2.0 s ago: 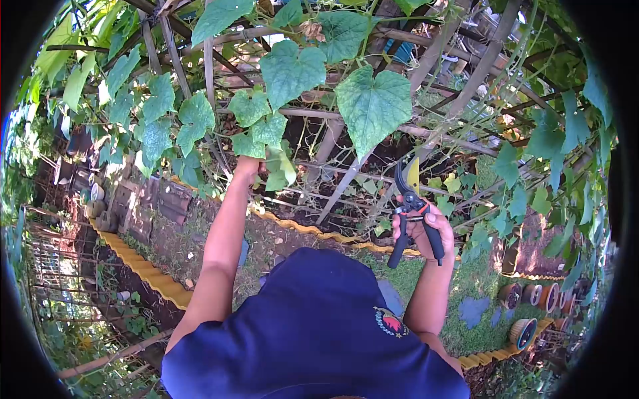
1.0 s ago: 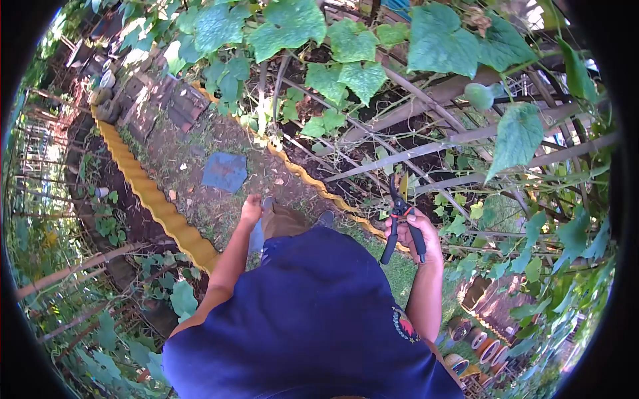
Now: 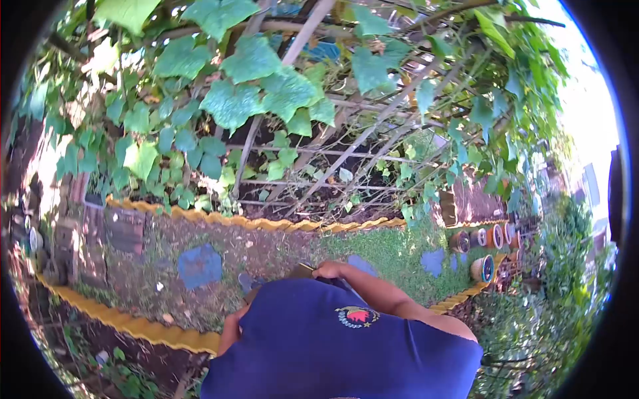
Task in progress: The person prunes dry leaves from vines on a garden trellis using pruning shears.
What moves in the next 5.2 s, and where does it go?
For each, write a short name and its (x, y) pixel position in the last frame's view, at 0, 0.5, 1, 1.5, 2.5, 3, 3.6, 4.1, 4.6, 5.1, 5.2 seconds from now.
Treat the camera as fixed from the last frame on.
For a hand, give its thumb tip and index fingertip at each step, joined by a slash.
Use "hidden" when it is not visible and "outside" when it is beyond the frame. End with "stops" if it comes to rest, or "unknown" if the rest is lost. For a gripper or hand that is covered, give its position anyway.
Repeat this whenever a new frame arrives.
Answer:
black pruning shears: (310, 269) (360, 303) hidden hidden hidden (395, 241) (417, 32) (400, 21) (446, 121) (407, 188) (403, 196)
small shriveled brown leaf: (374, 45) (374, 45) (374, 45) (381, 17) (429, 84) (420, 45) outside outside (328, 157) hidden hidden
left hand: (255, 313)/(250, 303) (268, 295)/(266, 286) (389, 51)/(384, 41) (390, 17)/(386, 14) (446, 85)/(443, 94) (373, 32)/(369, 24) outside outside (344, 158)/(342, 158) (303, 70)/(296, 67) (293, 69)/(285, 68)
right hand: (313, 276)/(318, 276) (352, 296)/(353, 297) (373, 300)/(372, 303) (372, 297)/(370, 301) (369, 289)/(369, 293) (393, 244)/(390, 239) (415, 53)/(427, 29) (398, 42)/(406, 23) (445, 137)/(449, 113) (408, 199)/(407, 183) (404, 205)/(403, 191)

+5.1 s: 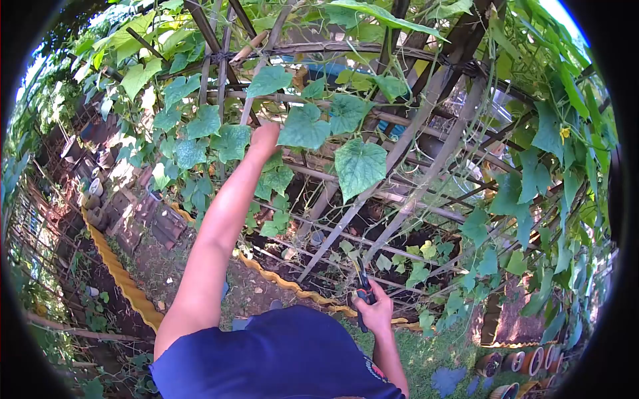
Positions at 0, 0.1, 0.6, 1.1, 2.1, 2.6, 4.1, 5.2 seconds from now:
black pruning shears: (363, 287) (360, 296) (344, 295) (351, 305) (357, 313) (359, 314) (384, 339) (387, 347)
left hand: (276, 135)/(274, 132) (276, 134)/(274, 133) (268, 127)/(264, 128) (258, 127)/(256, 127) (267, 137)/(265, 131) (276, 129)/(274, 125) (283, 242)/(283, 230) outside
right hand: (354, 299)/(369, 282) (352, 305)/(366, 290) (333, 301)/(351, 291) (341, 314)/(357, 305) (346, 321)/(361, 314) (348, 320)/(361, 312) (376, 347)/(379, 340) (389, 331)/(385, 336)

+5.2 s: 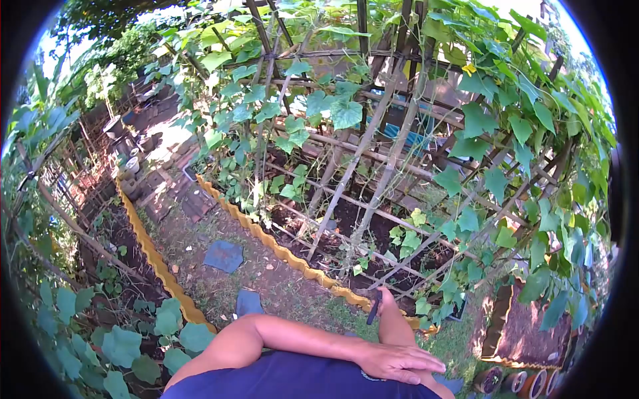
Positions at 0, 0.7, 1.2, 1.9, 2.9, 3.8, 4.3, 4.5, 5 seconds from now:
black pruning shears: (375, 304) (390, 324) (362, 286) hidden (286, 128) (262, 39) (268, 48) (278, 60) (333, 55)
yellowed leaf with long stalk: hidden hidden hidden hidden (237, 7) (233, 22) (226, 15) (221, 27) (278, 22)
left hand: (412, 387)/(443, 368) (321, 245)/(328, 231) (224, 49)/(222, 40) unknown
right hand: (378, 287)/(375, 293) (380, 313)/(383, 319) (350, 278)/(354, 282) unknown

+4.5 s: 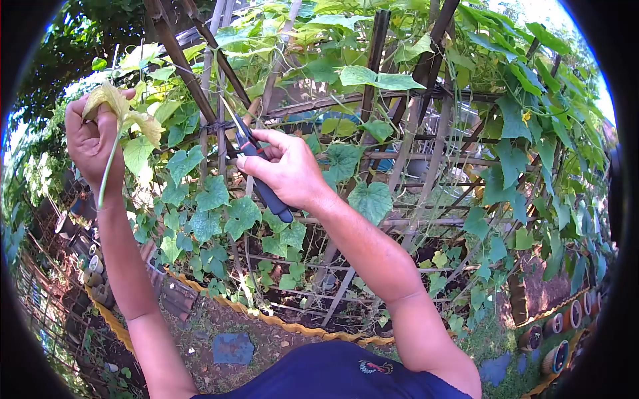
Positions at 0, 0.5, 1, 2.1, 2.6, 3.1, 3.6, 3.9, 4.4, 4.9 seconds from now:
black pruning shears: (251, 152) (332, 114) (312, 106) (336, 274) (326, 318) (310, 340) (315, 352) (348, 363) (383, 375) (391, 354)
yellowed leaf with long stalk: (120, 110) (235, 69) (275, 63) (202, 236) (249, 328) (269, 341) (266, 356) (286, 373) outside (289, 315)
left hand: (106, 102)/(104, 96) (261, 24)/(278, 11) (294, 39)/(308, 32) (204, 211)/(191, 220) (233, 316)/(247, 318) (272, 339)/(274, 336) (263, 353)/(260, 347) (287, 369)/(290, 368) (317, 390)/(320, 383) (290, 306)/(283, 301)
right hand: (243, 161)/(252, 135) (321, 111)/(340, 109) (304, 92)/(321, 105) (331, 282)/(336, 254) (321, 325)/(327, 311) (305, 347)/(308, 333) (311, 359)/(313, 345) (345, 370)/(344, 355) (381, 382)/(381, 367) (388, 358)/(391, 350)

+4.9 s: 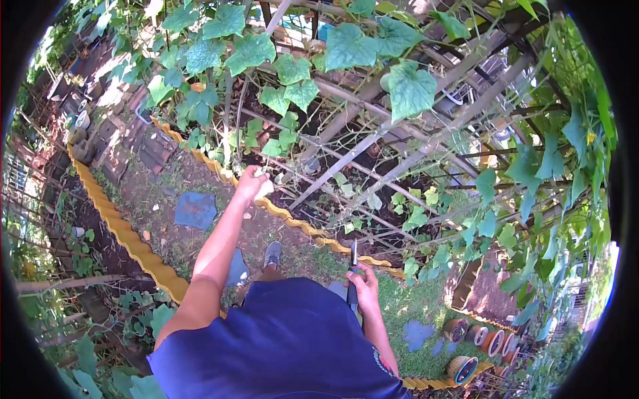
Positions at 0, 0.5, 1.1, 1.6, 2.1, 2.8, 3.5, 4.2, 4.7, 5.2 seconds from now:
black pruning shears: (353, 271) (344, 239) (340, 214) (338, 208) (341, 168) (331, 155) (305, 65) (328, 98) (339, 114) (332, 111)
yellowed leaf with long stalk: (263, 186) (264, 138) hidden hidden hidden hidden hidden hidden hidden hidden
crumpled tan dry leaf: hidden hidden hidden hidden hidden hidden hidden (342, 10) (335, 34) (330, 33)
left hand: (267, 174)/(262, 168) (297, 138)/(296, 135) (310, 40)/(312, 31) (303, 45)/(305, 45) (292, 56)/(291, 43) (309, 60)/(310, 57) (290, 48)/(290, 48) (336, 24)/(329, 22) (331, 16)/(332, 17) (325, 16)/(329, 13)
right hand: (349, 274)/(354, 266) (339, 238)/(346, 235) (334, 212)/(342, 209) (333, 206)/(341, 203) (334, 168)/(344, 162) (323, 152)/(335, 145) (298, 52)/(304, 61) (322, 92)/(330, 92) (333, 110)/(341, 108) (326, 108)/(334, 105)

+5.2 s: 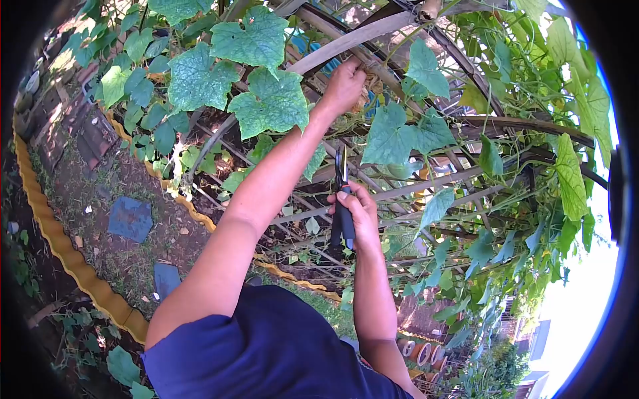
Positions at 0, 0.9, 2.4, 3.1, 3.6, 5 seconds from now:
black pruning shears: (341, 195) (341, 191) (354, 195) (356, 163) (355, 148) (352, 275)
crumpled tan dry leaf: (363, 95) (367, 80) (377, 92) (345, 100) (335, 100) hidden
left hand: (364, 70)/(369, 65) (375, 83)/(371, 76) (386, 100)/(377, 93) (347, 105)/(339, 102) (332, 101)/(327, 99) (456, 100)/(463, 97)
right hand: (341, 194)/(342, 183) (341, 190)/(341, 180) (354, 192)/(354, 182) (358, 155)/(355, 151) (353, 141)/(356, 138) (355, 277)/(350, 262)

